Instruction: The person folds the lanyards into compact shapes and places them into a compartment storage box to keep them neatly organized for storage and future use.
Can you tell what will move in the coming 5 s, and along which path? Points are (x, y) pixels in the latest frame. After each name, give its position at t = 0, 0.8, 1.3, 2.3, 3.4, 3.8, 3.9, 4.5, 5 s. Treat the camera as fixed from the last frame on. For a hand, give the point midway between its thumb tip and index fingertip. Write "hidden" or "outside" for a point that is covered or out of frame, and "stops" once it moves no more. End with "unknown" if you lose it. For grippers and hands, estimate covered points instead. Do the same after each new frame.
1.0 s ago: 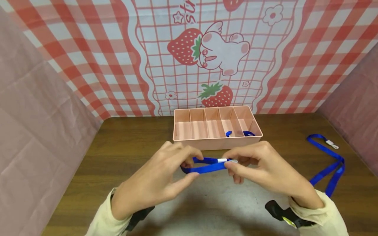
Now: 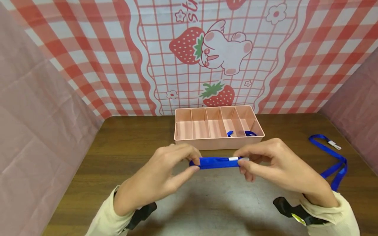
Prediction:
blue lanyard with white clip: (217, 163) (219, 181) (218, 177) (207, 166) (221, 160) (215, 132) (216, 125) (197, 122) (195, 133)
left hand: (202, 165) (207, 191) (213, 188) (213, 167) (203, 157) (190, 147) stops
right hand: (240, 163) (237, 176) (230, 176) (217, 168) (232, 163) (227, 134) (226, 128) (205, 122) (203, 130)

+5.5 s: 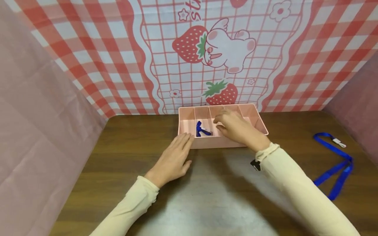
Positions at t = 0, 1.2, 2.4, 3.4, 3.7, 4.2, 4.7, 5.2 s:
blue lanyard with white clip: (338, 165) (335, 167) (300, 166) (237, 179) (232, 172) (229, 165) (229, 162) (222, 157)
left hand: (196, 148) (196, 147) (219, 146) (220, 143) (204, 140) (208, 149) (205, 157) (192, 151)
right hand: (219, 125) (337, 142) (308, 102) (217, 151) (220, 161) (222, 161) (222, 164) (233, 160)

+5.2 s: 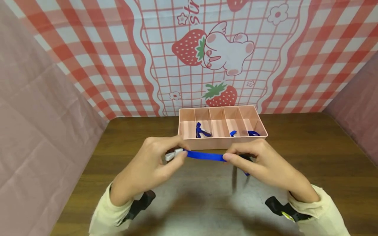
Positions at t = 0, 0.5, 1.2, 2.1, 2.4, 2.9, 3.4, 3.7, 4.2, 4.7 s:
blue lanyard with white clip: (219, 158) (223, 157) (225, 161) (214, 169) (211, 172) (207, 177) (201, 177) (201, 177) (200, 182) (204, 188)
left hand: (191, 152) (187, 149) (169, 161) (147, 169) (136, 171) (138, 174) (130, 177) (130, 175) (130, 173) (159, 172)
right hand: (231, 161) (237, 161) (258, 163) (286, 170) (294, 171) (288, 168) (282, 169) (282, 168) (281, 168) (269, 166)

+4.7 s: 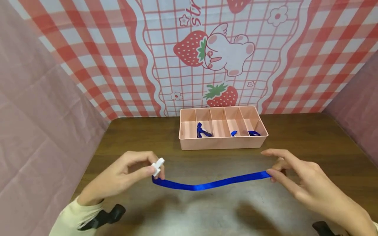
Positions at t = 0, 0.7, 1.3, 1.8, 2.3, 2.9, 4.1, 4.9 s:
blue lanyard with white clip: (206, 186) (218, 192) (207, 189) (210, 176) (213, 171) (212, 172) (215, 177) (217, 163)
left hand: (162, 170) (227, 183) (225, 181) (227, 174) (220, 173) (222, 173) (197, 178) (178, 168)
right hand: (269, 165) (235, 170) (226, 163) (225, 162) (227, 169) (230, 174) (250, 178) (263, 162)

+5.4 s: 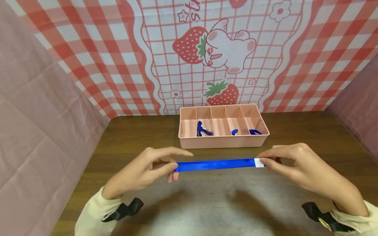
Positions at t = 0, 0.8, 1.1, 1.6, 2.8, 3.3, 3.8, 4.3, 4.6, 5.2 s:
blue lanyard with white clip: (219, 165) (215, 191) (217, 189) (215, 186) (209, 169) (216, 165) (219, 164) (221, 167) (225, 167) (226, 170)
left hand: (187, 164) (176, 203) (187, 198) (195, 185) (222, 163) (222, 165) (216, 166) (216, 170) (215, 172) (222, 170)
right hand: (263, 163) (257, 176) (255, 179) (247, 185) (222, 165) (232, 159) (239, 159) (242, 162) (247, 160) (245, 161)

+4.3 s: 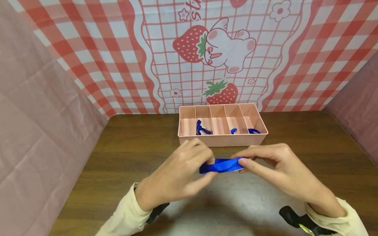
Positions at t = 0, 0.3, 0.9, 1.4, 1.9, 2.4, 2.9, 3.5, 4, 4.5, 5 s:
blue lanyard with white clip: (221, 165) (225, 165) (226, 168) (229, 166) (229, 170) (228, 168) (226, 159) (223, 160) (227, 162) (226, 167) (223, 177)
left hand: (217, 168) (216, 170) (222, 168) (225, 170) (224, 181) (221, 170) (210, 151) (209, 155) (211, 161) (208, 167) (209, 177)
right hand: (242, 160) (247, 158) (245, 159) (249, 158) (247, 157) (246, 157) (247, 158) (244, 159) (249, 157) (246, 163) (243, 171)

